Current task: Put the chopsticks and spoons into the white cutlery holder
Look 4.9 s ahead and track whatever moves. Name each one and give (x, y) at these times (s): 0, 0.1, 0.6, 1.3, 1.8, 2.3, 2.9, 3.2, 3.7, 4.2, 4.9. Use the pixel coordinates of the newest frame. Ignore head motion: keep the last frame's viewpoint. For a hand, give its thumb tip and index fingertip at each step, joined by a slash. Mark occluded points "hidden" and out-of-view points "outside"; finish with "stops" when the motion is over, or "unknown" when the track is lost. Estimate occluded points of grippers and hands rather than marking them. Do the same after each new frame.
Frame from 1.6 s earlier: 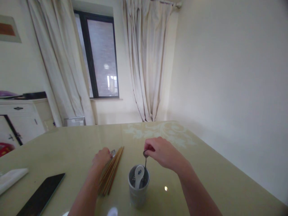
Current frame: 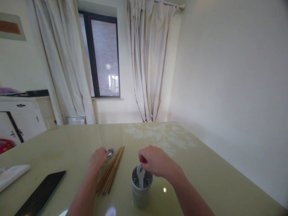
white cutlery holder: (142, 189) (142, 189) (142, 189) (142, 189) (142, 187) (138, 179) (127, 167) (127, 163) (124, 161) (121, 163) (120, 163)
white ceramic spoon: (141, 175) (141, 173) (141, 146) (110, 150) (107, 154) (104, 157) (96, 168) stops
left hand: (107, 152)/(106, 154) (108, 152)/(106, 155) (141, 136)/(143, 141) (109, 146)/(109, 146) (105, 150)/(105, 152) (123, 141)/(123, 140) (134, 155)/(134, 142) (113, 155)/(117, 151) (110, 169)/(116, 160) (109, 166)/(113, 160) (123, 165)/(111, 151)
right hand: (146, 164)/(143, 165) (147, 162)/(144, 163) (148, 139)/(147, 141) (143, 167)/(142, 159) (146, 163)/(142, 166) (144, 160)/(140, 161) (144, 170)/(143, 161) (136, 182)/(138, 163) (123, 175)/(128, 159) (127, 181)/(128, 160) (138, 170)/(135, 165)

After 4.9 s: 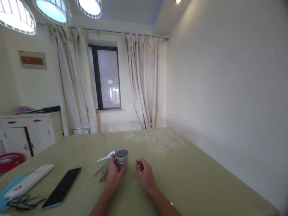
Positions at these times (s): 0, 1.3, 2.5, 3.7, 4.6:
white cutlery holder: (122, 161) (135, 166) (144, 172) (134, 168) (133, 168)
white ceramic spoon: (108, 157) (108, 157) (108, 157) (108, 157) (120, 158)
left hand: (125, 161)/(115, 152) (112, 167)/(113, 162) (120, 166)/(123, 163) (111, 167)/(111, 165) (122, 164)/(119, 156)
right hand: (136, 165)/(134, 162) (133, 173)/(137, 161) (141, 183)/(142, 163) (132, 178)/(135, 164) (132, 179)/(135, 165)

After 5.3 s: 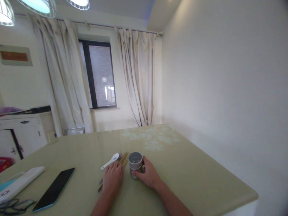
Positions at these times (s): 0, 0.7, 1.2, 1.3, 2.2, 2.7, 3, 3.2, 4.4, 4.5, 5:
wooden chopstick: hidden hidden (122, 151) (132, 152) stops
wooden chopstick: hidden hidden hidden hidden (126, 162) (136, 155) (157, 140) (152, 137) (135, 151) stops
wooden chopstick: hidden hidden hidden hidden hidden hidden hidden hidden (136, 155) (139, 152) (144, 142)
left hand: (121, 168)/(122, 168) (123, 168)/(123, 171) (123, 157)/(123, 157) (129, 158)/(129, 157) (122, 166)/(123, 169) (127, 166)/(131, 162) (119, 169)/(121, 167) (119, 169)/(120, 170) (126, 166)/(132, 164) (124, 165)/(129, 162) (117, 169)/(118, 169)
right hand: (133, 175)/(136, 161) (132, 180)/(135, 162) (144, 158)/(141, 147) (137, 153)/(135, 148) (146, 149)/(141, 150) (147, 150)/(135, 155) (166, 143)/(160, 135) (161, 138)/(153, 132) (147, 152)/(137, 153) (151, 150)/(142, 148) (156, 140)/(145, 135)

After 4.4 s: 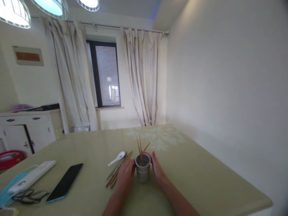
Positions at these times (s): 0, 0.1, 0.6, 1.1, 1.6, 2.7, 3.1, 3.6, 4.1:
wooden chopstick: (142, 154) (145, 150) (151, 141) (141, 149) hidden hidden hidden hidden hidden
wooden chopstick: hidden hidden hidden (130, 160) (148, 152) hidden hidden hidden hidden
wooden chopstick: hidden hidden hidden hidden hidden (127, 153) (136, 153) (152, 132) (143, 149)
wooden chopstick: hidden hidden hidden hidden hidden hidden (119, 170) (125, 161) (127, 161)
left hand: (132, 164)/(137, 162) (130, 163)/(134, 160) (123, 166)/(124, 166) (127, 165)/(130, 163) (132, 164)/(136, 161) (122, 160)/(124, 162) (131, 163)/(132, 157) (120, 167)/(121, 165) (122, 164)/(123, 166)
right hand: (153, 151)/(142, 152) (157, 149)/(147, 147) (164, 139)/(152, 134) (157, 147)/(147, 150) (157, 149)/(146, 149) (149, 143)/(148, 140) (138, 147)/(135, 148) (150, 133)/(150, 137) (149, 138)/(147, 141)

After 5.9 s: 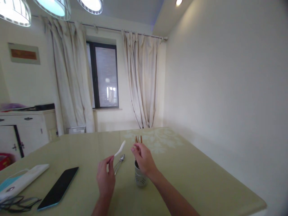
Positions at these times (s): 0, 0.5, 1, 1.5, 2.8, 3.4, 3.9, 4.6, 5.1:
white ceramic spoon: (121, 149) (142, 143) (138, 164) hidden (138, 165) stops
metal spoon: (121, 161) (121, 161) (121, 161) (129, 153) (145, 154) stops
metal spoon: (122, 163) (122, 163) (122, 163) hidden (123, 155) (149, 145) (144, 151) (148, 143) (138, 158)
left hand: (111, 160)/(112, 159) (118, 163)/(119, 158) (114, 170)/(115, 172) (124, 163)/(124, 162) (118, 164)/(120, 164) (134, 171)/(131, 159) (141, 172)/(138, 160) stops
right hand: (132, 148)/(132, 149) (145, 141)/(143, 142) (140, 158)/(137, 160) (133, 155)/(133, 154) (147, 147)/(146, 153) (155, 140)/(151, 141) (145, 147)/(143, 147) (154, 137)/(152, 137) (141, 151)/(138, 153)

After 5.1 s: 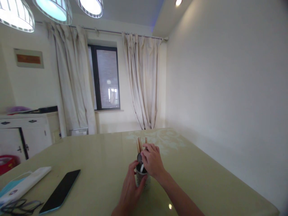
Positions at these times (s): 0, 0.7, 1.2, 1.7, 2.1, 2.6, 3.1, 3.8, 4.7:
white cutlery holder: (142, 176) (142, 176) (144, 176) (144, 172) (144, 170) (146, 169) (165, 155) (172, 154) (172, 155)
white ceramic spoon: (140, 167) (140, 167) (140, 167) (140, 165) (141, 162) (142, 161) (162, 147) (170, 146) (169, 146)
metal spoon: (147, 155) (148, 154) (149, 154) (148, 154) (150, 153) (151, 152) (170, 142) (178, 142) (178, 141)
metal spoon: (140, 160) (140, 158) (140, 158) (142, 157) (142, 155) (144, 155) (164, 143) (171, 142) (171, 141)
left hand: (142, 175)/(139, 163) (142, 176)/(140, 161) (142, 175)/(137, 161) (143, 175)/(139, 164) (142, 179)/(137, 163) (137, 172)/(135, 180) (136, 171)/(133, 181) (144, 174)/(139, 183) (149, 177)/(149, 175)
right hand: (143, 153)/(140, 155) (144, 153)/(144, 156) (143, 155)/(143, 160) (141, 179)/(142, 158) (140, 175)/(143, 162) (141, 174)/(145, 161) (161, 156)/(165, 151) (170, 153)/(178, 145) (141, 173)/(144, 178)

